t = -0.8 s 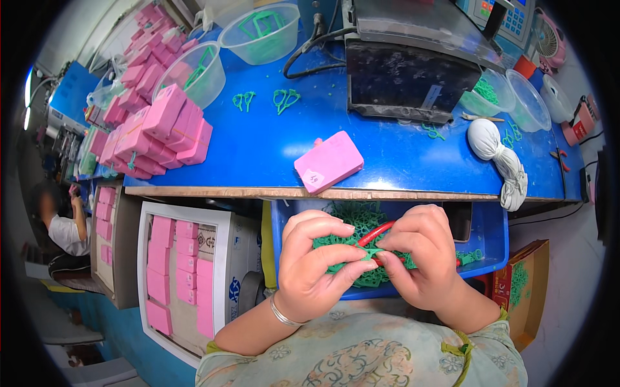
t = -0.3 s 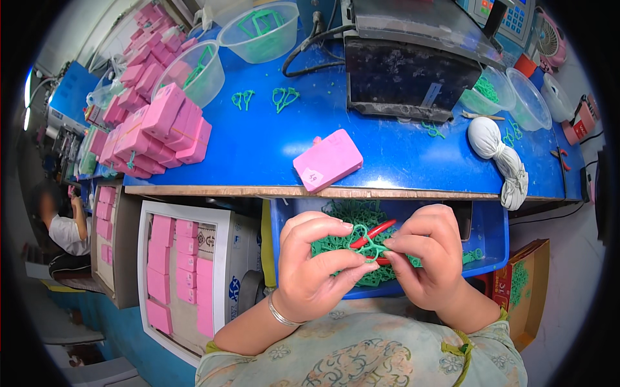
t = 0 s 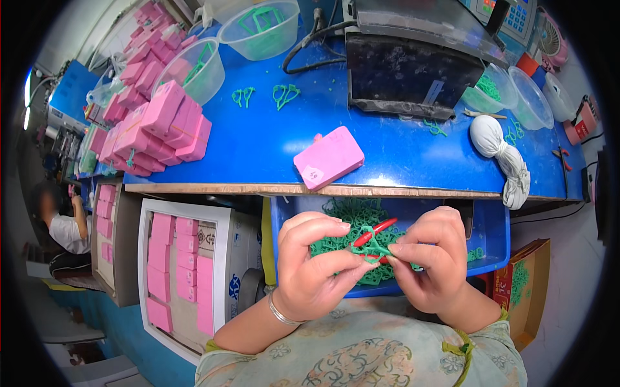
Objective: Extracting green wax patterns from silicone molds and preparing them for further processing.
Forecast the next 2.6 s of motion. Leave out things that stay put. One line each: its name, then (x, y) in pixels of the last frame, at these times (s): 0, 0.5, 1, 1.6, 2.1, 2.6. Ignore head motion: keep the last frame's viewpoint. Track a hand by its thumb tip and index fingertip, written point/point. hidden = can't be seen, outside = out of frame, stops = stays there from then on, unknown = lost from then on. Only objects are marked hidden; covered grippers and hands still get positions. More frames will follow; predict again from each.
left hand: (369, 264)/(357, 257) (364, 262)/(363, 261) (362, 261)/(360, 260) (360, 261)/(361, 249) (360, 257)/(359, 247) (368, 262)/(365, 241)

